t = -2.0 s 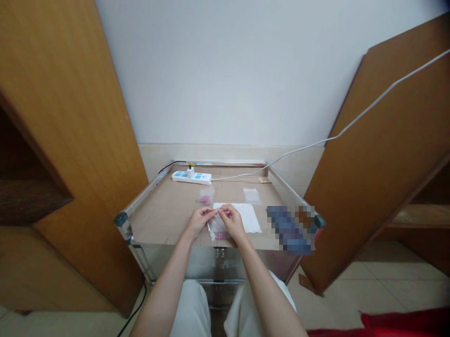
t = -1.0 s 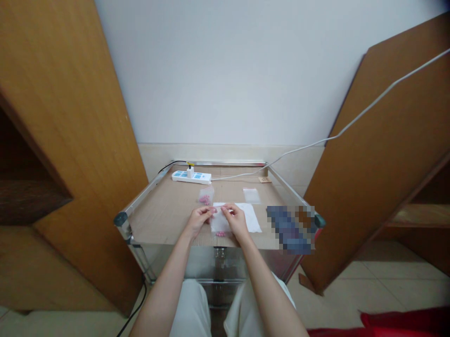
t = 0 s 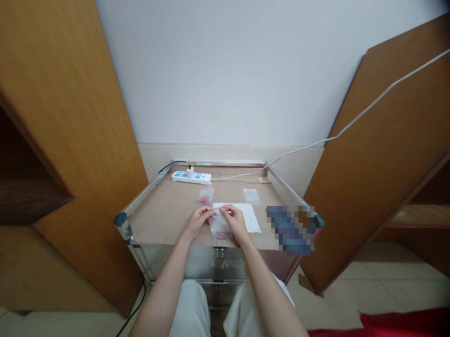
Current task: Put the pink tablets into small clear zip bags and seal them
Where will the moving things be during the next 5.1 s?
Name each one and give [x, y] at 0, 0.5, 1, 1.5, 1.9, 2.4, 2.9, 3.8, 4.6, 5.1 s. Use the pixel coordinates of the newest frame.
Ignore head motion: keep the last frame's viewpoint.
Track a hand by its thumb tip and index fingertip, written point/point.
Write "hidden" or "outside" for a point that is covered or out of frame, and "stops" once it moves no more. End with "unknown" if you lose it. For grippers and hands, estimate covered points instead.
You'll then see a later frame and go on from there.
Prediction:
clear zip bag with pink tablets: [220, 226] [219, 226] [219, 227] [220, 226] [219, 225] [216, 222] [216, 222] [214, 217] [216, 211] [211, 209]
left hand: [214, 212]/[215, 214] [214, 212]/[216, 211] [215, 212]/[215, 214] [215, 213]/[215, 213] [214, 212]/[215, 211] [211, 209]/[212, 209] [211, 208]/[213, 208] [206, 203]/[207, 200] [223, 223]/[213, 206] [218, 217]/[210, 202]

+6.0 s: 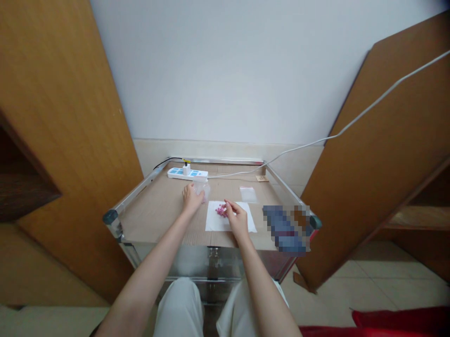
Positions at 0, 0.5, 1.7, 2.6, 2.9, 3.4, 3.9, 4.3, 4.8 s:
left hand: [201, 192]/[194, 184] [207, 189]/[199, 186] [205, 210]/[203, 205] stops
right hand: [229, 204]/[225, 201] [229, 205]/[225, 201] [230, 205]/[229, 201] [243, 197]/[246, 194] [245, 196]/[245, 195] [249, 197]/[247, 196] [248, 193]/[250, 193] [251, 190]/[252, 192] [250, 195]/[248, 194]

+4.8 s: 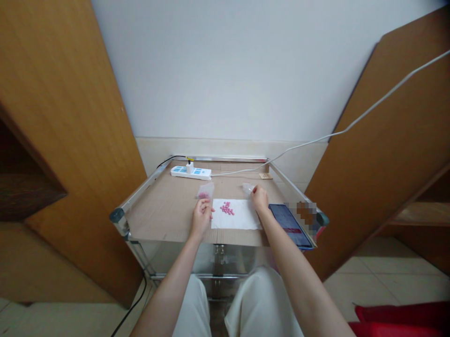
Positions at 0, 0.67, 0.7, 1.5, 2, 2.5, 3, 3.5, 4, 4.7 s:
small clear zip bag: [249, 189] [246, 188] [246, 188] [247, 187] [247, 188] [254, 182] [242, 180] [235, 192] [225, 198] [224, 201]
right hand: [255, 193]/[253, 192] [249, 193]/[247, 191] [249, 192]/[247, 191] [244, 193]/[250, 191] [250, 190]/[250, 191] [254, 183]/[255, 184] [243, 181]/[243, 182] [234, 199]/[242, 191] [224, 205]/[226, 198] [232, 199]/[228, 201]

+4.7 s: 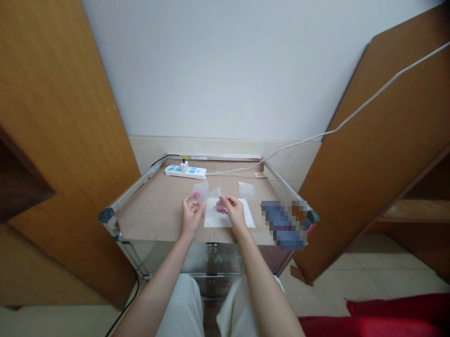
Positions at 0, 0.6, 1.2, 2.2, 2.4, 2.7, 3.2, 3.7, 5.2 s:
small clear zip bag: [214, 199] [214, 210] [212, 212] [211, 213] [211, 213] [211, 212] [208, 213] [207, 213] [209, 206]
left hand: [205, 204]/[195, 197] [203, 204]/[198, 204] [208, 203]/[206, 206] [208, 207]/[206, 210] [206, 207]/[206, 210] [204, 208]/[204, 212] [209, 215]/[211, 210] [212, 218]/[215, 202] [214, 211]/[206, 197]
right hand: [223, 198]/[220, 200] [211, 205]/[208, 204] [211, 206]/[206, 203] [211, 206]/[207, 207] [210, 206]/[206, 207] [213, 207]/[211, 204] [211, 208]/[205, 204] [209, 210]/[207, 208] [227, 203]/[227, 203]

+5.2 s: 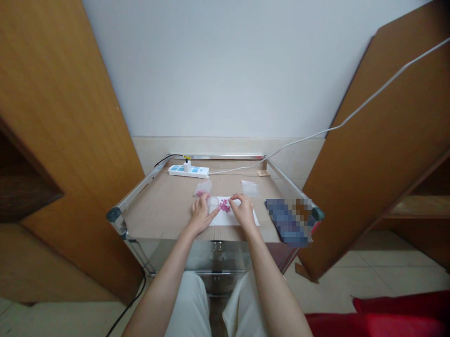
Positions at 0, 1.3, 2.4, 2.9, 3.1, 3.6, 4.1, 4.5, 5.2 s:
pink tablet: hidden hidden [227, 199] [215, 200] [213, 198] hidden hidden hidden hidden
right hand: [231, 201]/[231, 201] [231, 206]/[229, 207] [226, 200]/[227, 202] [216, 202]/[214, 203] [217, 202]/[214, 203] [230, 204]/[230, 205] [231, 208]/[230, 209] [226, 201]/[226, 202] [224, 199]/[221, 201]

